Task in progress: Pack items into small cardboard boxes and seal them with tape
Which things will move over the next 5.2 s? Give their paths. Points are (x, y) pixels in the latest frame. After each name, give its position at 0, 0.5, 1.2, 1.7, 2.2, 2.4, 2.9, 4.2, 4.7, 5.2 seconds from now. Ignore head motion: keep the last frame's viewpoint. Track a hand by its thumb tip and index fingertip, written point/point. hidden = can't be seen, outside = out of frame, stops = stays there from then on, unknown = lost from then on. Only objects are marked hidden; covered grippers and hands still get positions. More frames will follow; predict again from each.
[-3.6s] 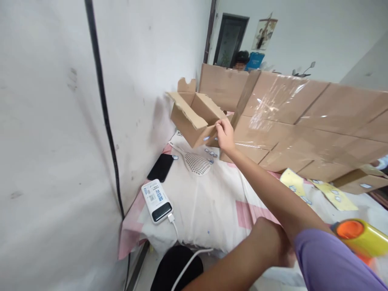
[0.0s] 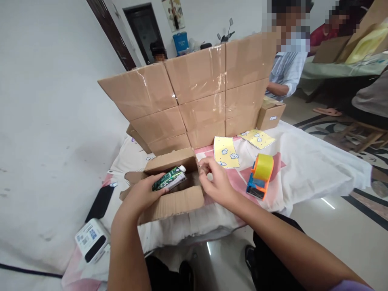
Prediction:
cardboard box with notched flaps: (170, 186) (171, 186) (172, 180) (173, 179) (171, 179) (175, 179) (174, 183) (177, 183) (173, 189) (173, 189)
green and white drink carton: (170, 179) (180, 189) (181, 183) (182, 183) (175, 181) (175, 181) hidden hidden hidden hidden
orange and blue tape dispenser with yellow roll: (260, 176) (260, 176) (260, 176) (260, 176) (260, 176) (260, 176) (260, 176) (260, 176) (257, 180) (248, 193)
left hand: (166, 186)/(167, 174) (176, 186)/(180, 183) (173, 189)/(179, 181) (173, 188)/(180, 181) (126, 175)/(128, 168) (154, 174)/(149, 164) (147, 173)/(150, 174) (186, 185)/(182, 173) (221, 195)/(220, 191) (246, 214)/(244, 217)
right hand: (202, 173)/(198, 167) (200, 180)/(197, 170) (203, 171)/(202, 166) (201, 168)/(201, 164) (198, 170)/(194, 166) (201, 164)/(198, 158) (200, 167)/(192, 151) (263, 150)/(273, 138) (251, 176)/(254, 172) (262, 183)/(254, 189)

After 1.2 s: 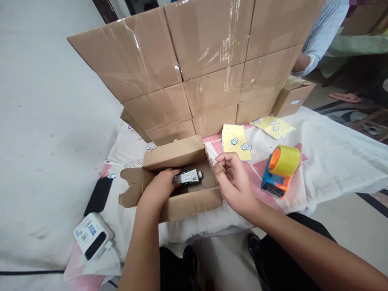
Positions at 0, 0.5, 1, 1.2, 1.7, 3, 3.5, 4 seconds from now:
cardboard box with notched flaps: (179, 179) (180, 178) (177, 176) (180, 175) (180, 179) (184, 180) (180, 187) (180, 187)
orange and blue tape dispenser with yellow roll: (280, 171) (280, 171) (280, 171) (280, 171) (280, 171) (280, 171) (277, 176) (273, 193)
left hand: (177, 185)/(184, 175) (178, 183)/(185, 174) (122, 170)/(124, 162) (156, 169)/(150, 156) (147, 168)/(151, 168) (195, 183)/(189, 168) (240, 199)/(238, 192) (277, 225)/(269, 225)
right hand: (217, 168)/(217, 163) (215, 164)/(214, 159) (212, 167)/(205, 161) (214, 159)/(210, 152) (212, 161)/(202, 142) (298, 142)/(316, 126) (274, 174)/(276, 168) (305, 189)/(284, 192)

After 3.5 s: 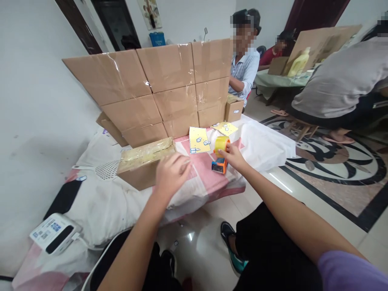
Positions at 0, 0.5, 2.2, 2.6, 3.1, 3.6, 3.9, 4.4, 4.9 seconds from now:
orange and blue tape dispenser with yellow roll: (221, 154) (210, 158) (219, 155) (215, 154) (213, 161) (216, 154) (214, 153) (212, 164) (218, 145)
left hand: (189, 163)/(190, 161) (208, 171)/(208, 177) (213, 183)/(210, 189) (210, 183)/(203, 192) (211, 181)/(202, 189) (208, 181)/(200, 191) (206, 181)/(199, 191) (210, 180)/(201, 189) (192, 175)/(189, 181)
right hand: (216, 150)/(219, 148) (217, 146)/(215, 155) (228, 134)/(222, 142) (228, 133)/(219, 142) (218, 140)/(216, 149) (229, 132)/(220, 142) (229, 134)/(219, 142) (211, 150)/(212, 152) (216, 134)/(215, 135)

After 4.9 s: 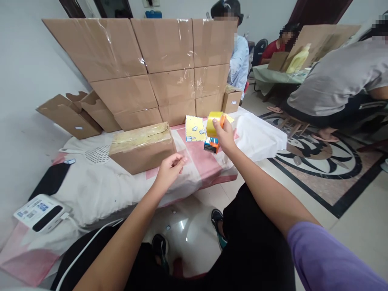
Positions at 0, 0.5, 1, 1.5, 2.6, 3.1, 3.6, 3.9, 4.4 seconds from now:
strip of clear tape: (186, 164) (178, 157) (164, 147) (109, 140) (123, 140) (130, 141) (133, 137) stops
left hand: (188, 158)/(184, 165) (174, 150)/(173, 151) (159, 144)/(160, 146) unknown
right hand: (213, 120)/(212, 122) (215, 122)/(219, 122) (165, 137)/(167, 142) (109, 129)/(113, 135) (119, 138)/(130, 132) (152, 148)/(152, 137) (154, 149)/(153, 139) (154, 150)/(153, 140) (159, 143)/(156, 126)

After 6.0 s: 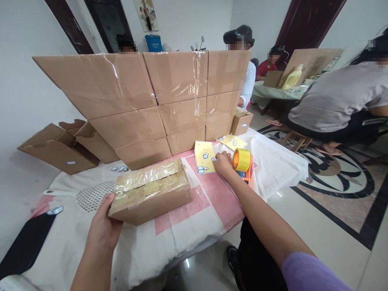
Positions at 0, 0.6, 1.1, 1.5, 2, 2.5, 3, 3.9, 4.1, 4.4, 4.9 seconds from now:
small blue and white sticker label: (215, 159) (206, 168) (242, 196) (253, 196) (253, 203) (256, 205) (254, 204) (246, 200) (243, 201) (235, 205) (207, 210)
small backing sheet of blue and white labels: (216, 158) (203, 168) (213, 199) (217, 200) (217, 201) (215, 200) (217, 202) (214, 194) (216, 172) (209, 166) (210, 165)
left hand: (117, 193)/(118, 195) (134, 209)/(122, 212) (207, 199)/(210, 192) (210, 206)/(216, 195) (211, 208)/(216, 198) (214, 203)/(211, 199) (212, 203)/(210, 205) (201, 197)/(198, 201) (199, 196)/(197, 201) (195, 197)/(192, 199) (178, 202)/(177, 203)
right hand: (215, 162)/(216, 160) (205, 167)/(203, 164) (218, 203)/(205, 182) (224, 203)/(210, 177) (219, 207)/(209, 184) (217, 207)/(216, 189) (217, 212)/(211, 191) (219, 194)/(213, 184) (219, 173)/(215, 170) (211, 166)/(209, 162) (208, 159)/(207, 157)

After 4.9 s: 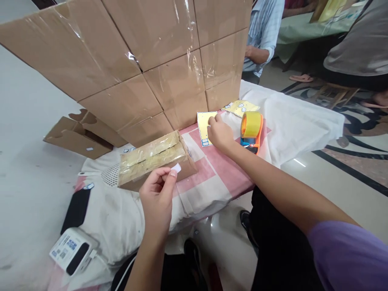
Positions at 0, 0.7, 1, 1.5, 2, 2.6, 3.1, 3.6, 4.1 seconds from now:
cardboard box with notched flaps: (155, 162) (161, 162) (158, 161) (156, 163) (157, 162) (153, 163) (157, 166) (154, 167) (175, 171)
small blue and white sticker label: (176, 168) (212, 145) (198, 155) (195, 158) (195, 158) (199, 160) (199, 160) hidden hidden
left hand: (174, 171)/(174, 172) (170, 165)/(166, 154) (153, 164)/(156, 161) (151, 166)/(157, 163) (151, 167)/(157, 164) (151, 165)/(154, 165) (159, 165)/(164, 166) (165, 174)/(166, 167) (143, 174)/(139, 165)
right hand: (210, 129)/(210, 127) (205, 150)/(208, 156) (190, 157)/(191, 162) (188, 162)/(192, 167) (185, 162)/(192, 165) (195, 156)/(198, 156) (199, 185)/(195, 143) (184, 185)/(183, 136) (205, 188)/(207, 150)

